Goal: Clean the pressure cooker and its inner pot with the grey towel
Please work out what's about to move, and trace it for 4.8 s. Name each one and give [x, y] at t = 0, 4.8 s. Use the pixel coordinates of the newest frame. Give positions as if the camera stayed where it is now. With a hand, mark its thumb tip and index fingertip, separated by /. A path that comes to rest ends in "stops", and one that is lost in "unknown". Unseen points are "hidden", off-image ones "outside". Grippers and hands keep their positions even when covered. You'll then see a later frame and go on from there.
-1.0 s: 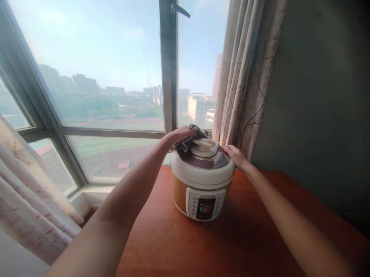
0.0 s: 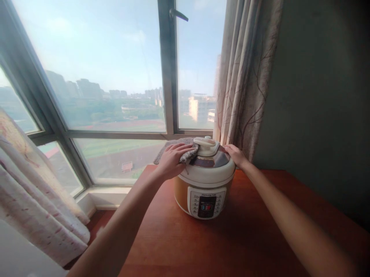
grey towel: [178, 151] [166, 165]
left hand: [184, 162]/[197, 149] [164, 155]/[169, 156]
right hand: [225, 147]/[222, 149] [206, 144]/[205, 138]

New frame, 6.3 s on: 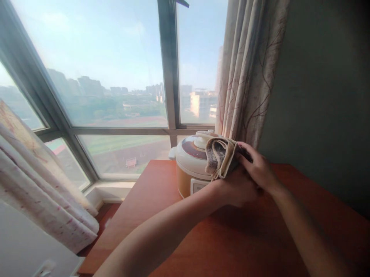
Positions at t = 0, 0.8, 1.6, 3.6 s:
grey towel: [224, 159] [224, 164] [241, 146] [227, 170]
right hand: [236, 154]/[234, 143] [210, 189]/[225, 156] [239, 147]/[239, 146] [216, 187]/[230, 167]

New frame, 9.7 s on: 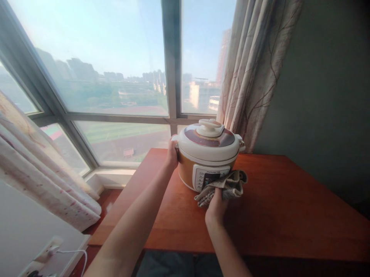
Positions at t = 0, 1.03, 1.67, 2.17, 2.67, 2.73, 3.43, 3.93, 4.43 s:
grey towel: [224, 187] [236, 181] [183, 204] [219, 213] [211, 195] [210, 192] [214, 149] [195, 202] [190, 200]
right hand: [217, 185]/[217, 183] [234, 174]/[235, 172] [194, 194]/[182, 193] [230, 200]/[223, 193] unknown

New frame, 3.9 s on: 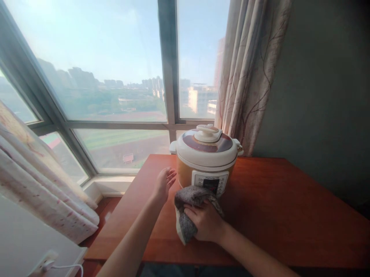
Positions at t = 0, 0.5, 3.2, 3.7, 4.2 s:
grey towel: [194, 209] [189, 207] [168, 143] [171, 155] [174, 167]
left hand: [171, 168]/[171, 169] [157, 198]/[159, 204] [168, 141]/[172, 141] unknown
right hand: [192, 228]/[181, 214] [194, 195]/[192, 188] [204, 131]/[203, 125] stops

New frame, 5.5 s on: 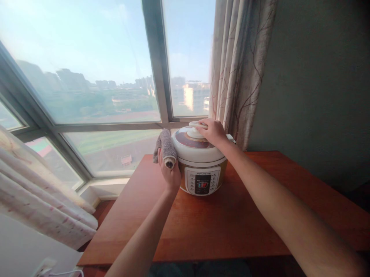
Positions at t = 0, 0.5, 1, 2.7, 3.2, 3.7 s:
grey towel: hidden [174, 178] [167, 167] [164, 155] hidden hidden

